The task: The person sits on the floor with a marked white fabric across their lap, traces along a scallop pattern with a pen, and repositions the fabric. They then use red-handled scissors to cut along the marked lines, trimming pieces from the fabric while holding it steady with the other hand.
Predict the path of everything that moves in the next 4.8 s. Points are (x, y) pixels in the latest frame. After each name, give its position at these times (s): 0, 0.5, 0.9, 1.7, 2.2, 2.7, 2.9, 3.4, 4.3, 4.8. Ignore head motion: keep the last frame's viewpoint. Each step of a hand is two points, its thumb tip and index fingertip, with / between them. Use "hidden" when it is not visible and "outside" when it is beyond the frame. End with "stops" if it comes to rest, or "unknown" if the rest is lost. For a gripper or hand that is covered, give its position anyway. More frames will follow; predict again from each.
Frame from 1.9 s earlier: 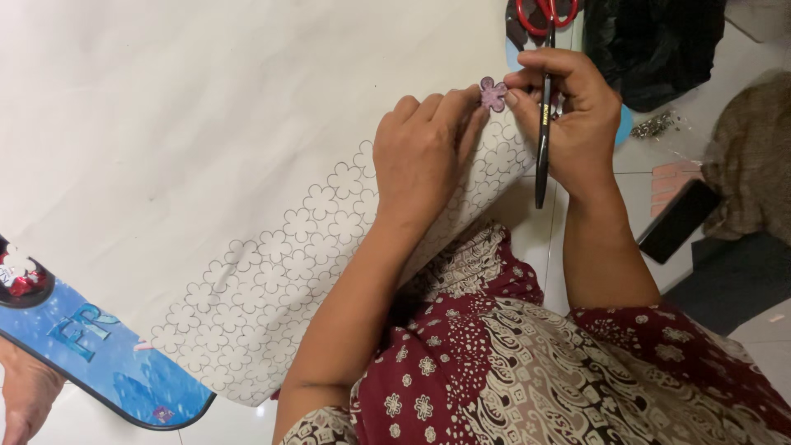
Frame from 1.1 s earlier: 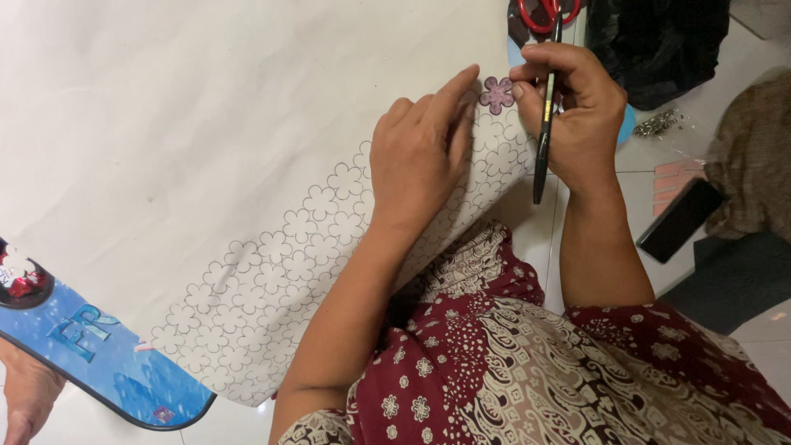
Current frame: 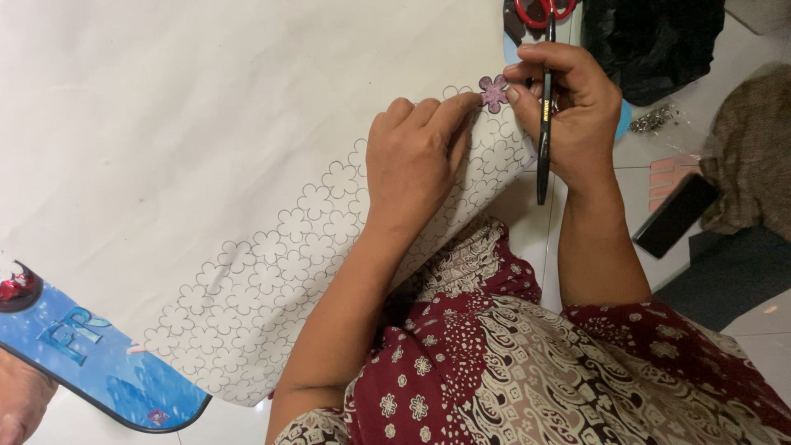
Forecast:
black pen: (546, 111) (533, 113) (530, 113) (547, 109) (535, 86) (531, 92) (530, 93) (540, 92) (557, 114) (566, 115)
small purple flower template: (493, 93) (483, 95) (480, 94) (466, 116) (463, 122) (462, 125) (461, 128) (465, 127) (471, 126) (472, 128)
left hand: (469, 120)/(474, 97) (459, 124)/(464, 99) (457, 119)/(459, 97) (495, 165)/(459, 134) (470, 165)/(454, 171) (491, 173)/(451, 173) (491, 174)/(462, 128) (490, 172)/(468, 124) (483, 167)/(470, 120) (478, 169)/(472, 122)
right hand: (512, 90)/(526, 55) (499, 93)/(514, 60) (497, 91)/(511, 59) (481, 115)/(477, 114) (470, 116)/(470, 119) (475, 110)/(471, 114) (476, 106)/(471, 113) (490, 104)/(485, 113) (501, 116)/(498, 121) (506, 127)/(504, 133)

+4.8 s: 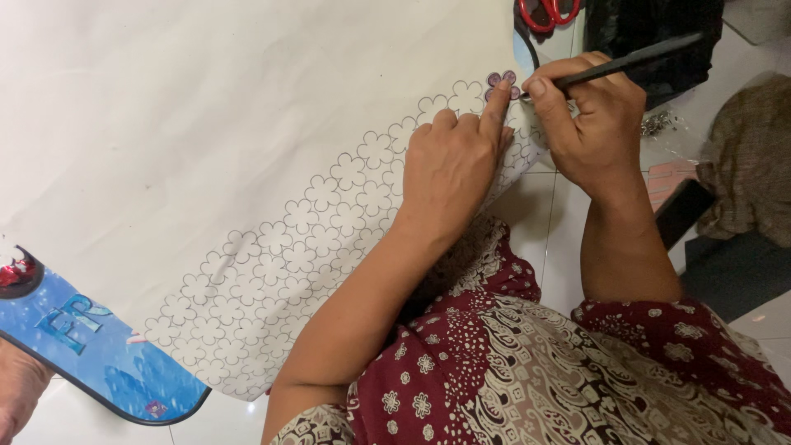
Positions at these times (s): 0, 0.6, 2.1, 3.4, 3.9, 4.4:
black pen: (611, 66) (600, 68) (586, 84) hidden hidden hidden
small purple flower template: (502, 85) (506, 80) (502, 84) (491, 90) (515, 88) (494, 118)
left hand: (506, 133)/(502, 79) (504, 123)/(508, 77) (486, 115)/(502, 81) (478, 113)/(466, 94) (506, 122)/(496, 77) (501, 132)/(487, 108)
right hand: (541, 81)/(537, 91) (540, 79)/(532, 85) (521, 87)/(517, 96) unknown

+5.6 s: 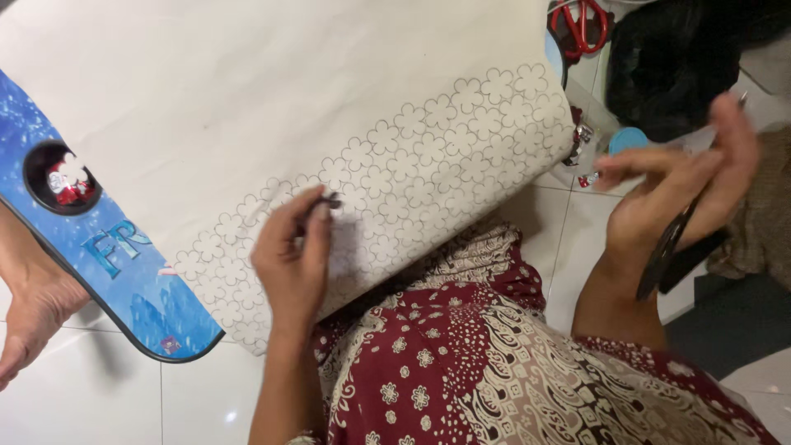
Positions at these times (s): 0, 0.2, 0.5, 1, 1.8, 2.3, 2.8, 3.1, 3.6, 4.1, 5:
white fabric with traced flower outlines: (284, 142) (284, 142) (284, 142) (284, 142) (282, 136) (271, 119) (299, 114) (272, 108) (305, 123) (293, 127) (304, 129)
black pen: (674, 235) (545, 258) (493, 241) (410, 265) hidden hidden hidden (588, 153) (506, 164) (519, 171) (498, 155)
small purple flower template: (331, 200) (427, 226) (438, 220) hidden hidden hidden hidden hidden hidden hidden hidden
left hand: (327, 207)/(324, 189) (408, 233)/(415, 213) (420, 231)/(406, 235) (265, 214)/(246, 203) (127, 215)/(103, 184) outside (56, 66)/outside (95, 225)/(33, 208) (243, 316)/(216, 313) (234, 316)/(225, 310) (255, 316)/(237, 313)
right hand: (682, 156)/(685, 104) (519, 219)/(515, 193) (443, 231)/(442, 200) (367, 248)/(352, 236) unknown

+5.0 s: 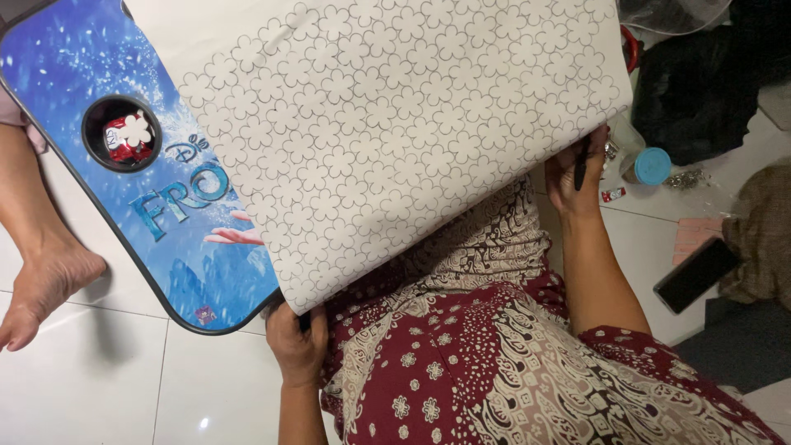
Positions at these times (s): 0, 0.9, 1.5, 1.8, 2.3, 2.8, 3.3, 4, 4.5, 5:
white fabric with traced flower outlines: (389, 124) (404, 174) (391, 177) (387, 174) (398, 187) (401, 181) (401, 163) (401, 85) (408, 77) (399, 114)
black pen: (582, 161) (635, 174) (672, 183) (667, 195) (660, 210) hidden hidden (589, 189) stops
small purple flower template: hidden hidden (612, 175) (618, 184) (627, 197) hidden hidden hidden hidden hidden
red-handled scissors: (629, 47) (629, 47) (629, 47) (629, 47) (629, 47) (629, 47) (629, 47) (615, 5) (637, 37) (693, 101)
left hand: (318, 303)/(305, 298) (230, 369)/(231, 345) (269, 289)/(201, 273) (298, 305)/(254, 278) (288, 272)/(205, 249) (350, 233)/(301, 193) (355, 243)/(312, 205) (363, 210)/(323, 186) (355, 204)/(320, 178) (351, 213)/(316, 189)
right hand: (588, 113)/(581, 89) (707, 145)/(733, 111) (620, 164)/(639, 137) (703, 210)/(744, 187) (639, 182)/(671, 167) (553, 202)/(565, 190) (574, 203)/(586, 199) (597, 0)/outside (621, 47)/(652, 5) (651, 82)/(674, 67)

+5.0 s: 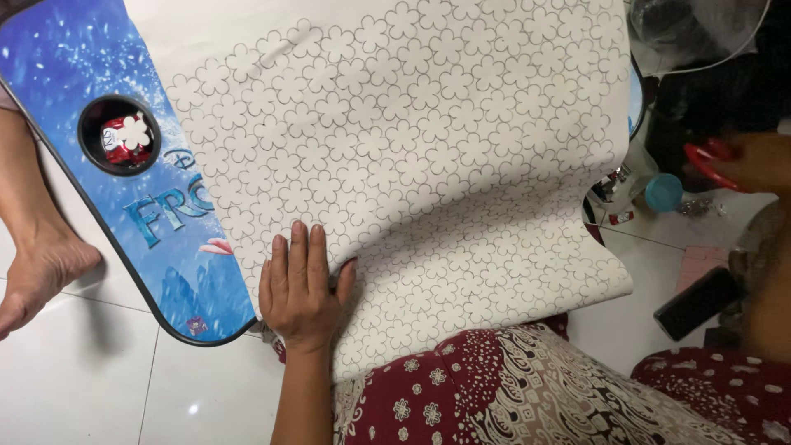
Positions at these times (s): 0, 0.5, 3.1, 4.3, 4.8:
white fabric with traced flower outlines: (408, 161) (408, 181) (417, 184) (334, 222) (318, 221)
red-handled scissors: (714, 158) (720, 203) (679, 208) (548, 308) (588, 295)
left hand: (349, 255)/(315, 228) (297, 289)/(241, 269) (361, 113)/(338, 60) (260, 324)/(282, 314) (388, 312)/(393, 314)
right hand: (673, 139)/(699, 124) (697, 212)/(681, 211) (627, 200)/(650, 206) (540, 335)/(540, 314) (576, 319)/(578, 291)

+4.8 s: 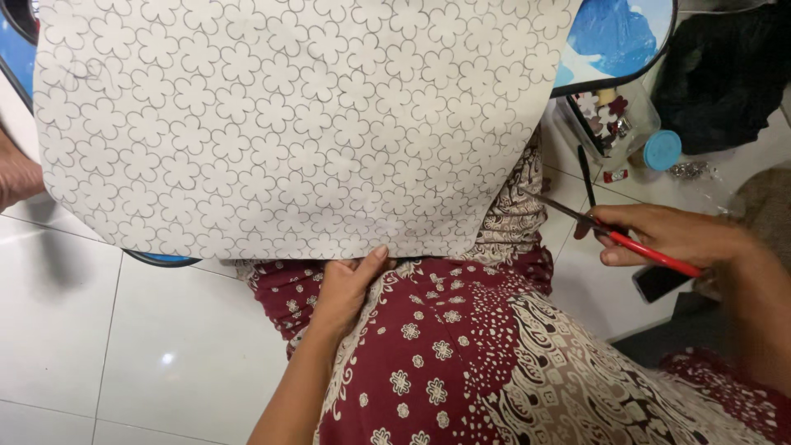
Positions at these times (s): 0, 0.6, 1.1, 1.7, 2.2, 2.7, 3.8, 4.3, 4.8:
white fabric with traced flower outlines: (297, 130) (293, 135) (299, 143) (296, 142) (297, 145) stops
red-handled scissors: (612, 234) (574, 193) (573, 193) (577, 192) (575, 192) (553, 196) (544, 194) (553, 173) (533, 190)
left hand: (376, 246)/(381, 252) (378, 239)/(387, 247) (377, 240)/(382, 240) (377, 241)/(382, 239) (385, 245)/(386, 238) (401, 245)/(396, 240) (402, 246)/(393, 236) (400, 246)/(393, 236) (390, 237)/(392, 235)
right hand: (592, 262)/(593, 235) (569, 227)/(584, 207) (567, 230)/(591, 208) (573, 231)/(608, 209) (574, 228)/(616, 205) (552, 230)/(553, 216) (545, 231)/(571, 212) (556, 213)/(601, 187) (536, 222)/(542, 210)

